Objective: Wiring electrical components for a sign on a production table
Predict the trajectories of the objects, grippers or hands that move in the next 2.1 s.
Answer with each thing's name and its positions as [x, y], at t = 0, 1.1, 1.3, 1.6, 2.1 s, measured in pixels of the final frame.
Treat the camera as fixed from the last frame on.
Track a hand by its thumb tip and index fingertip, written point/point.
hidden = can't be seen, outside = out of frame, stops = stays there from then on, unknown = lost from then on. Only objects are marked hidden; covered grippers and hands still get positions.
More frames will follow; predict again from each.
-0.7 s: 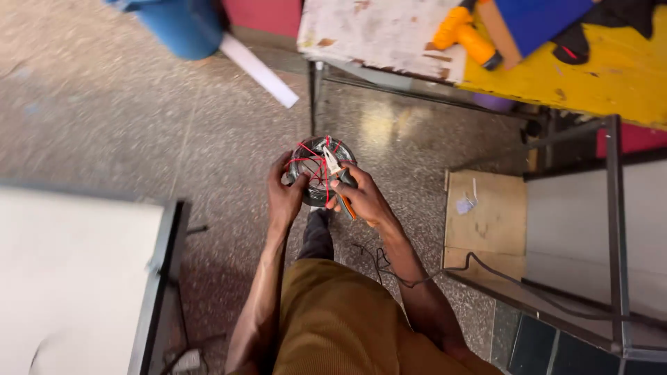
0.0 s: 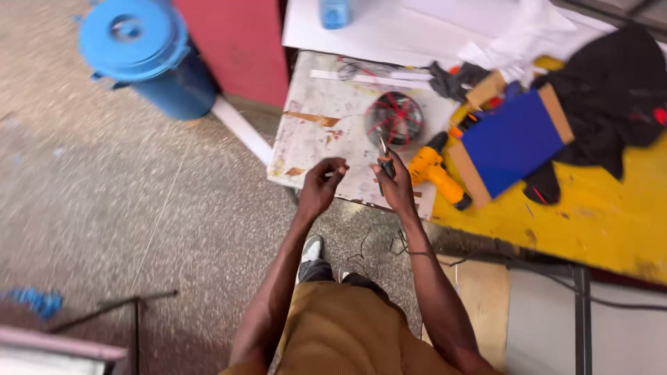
pliers with orange and black handles: [386, 165] outside outside outside outside
left hand: [346, 168]/[346, 164] outside outside outside outside
right hand: [375, 165]/[383, 148] outside outside outside outside

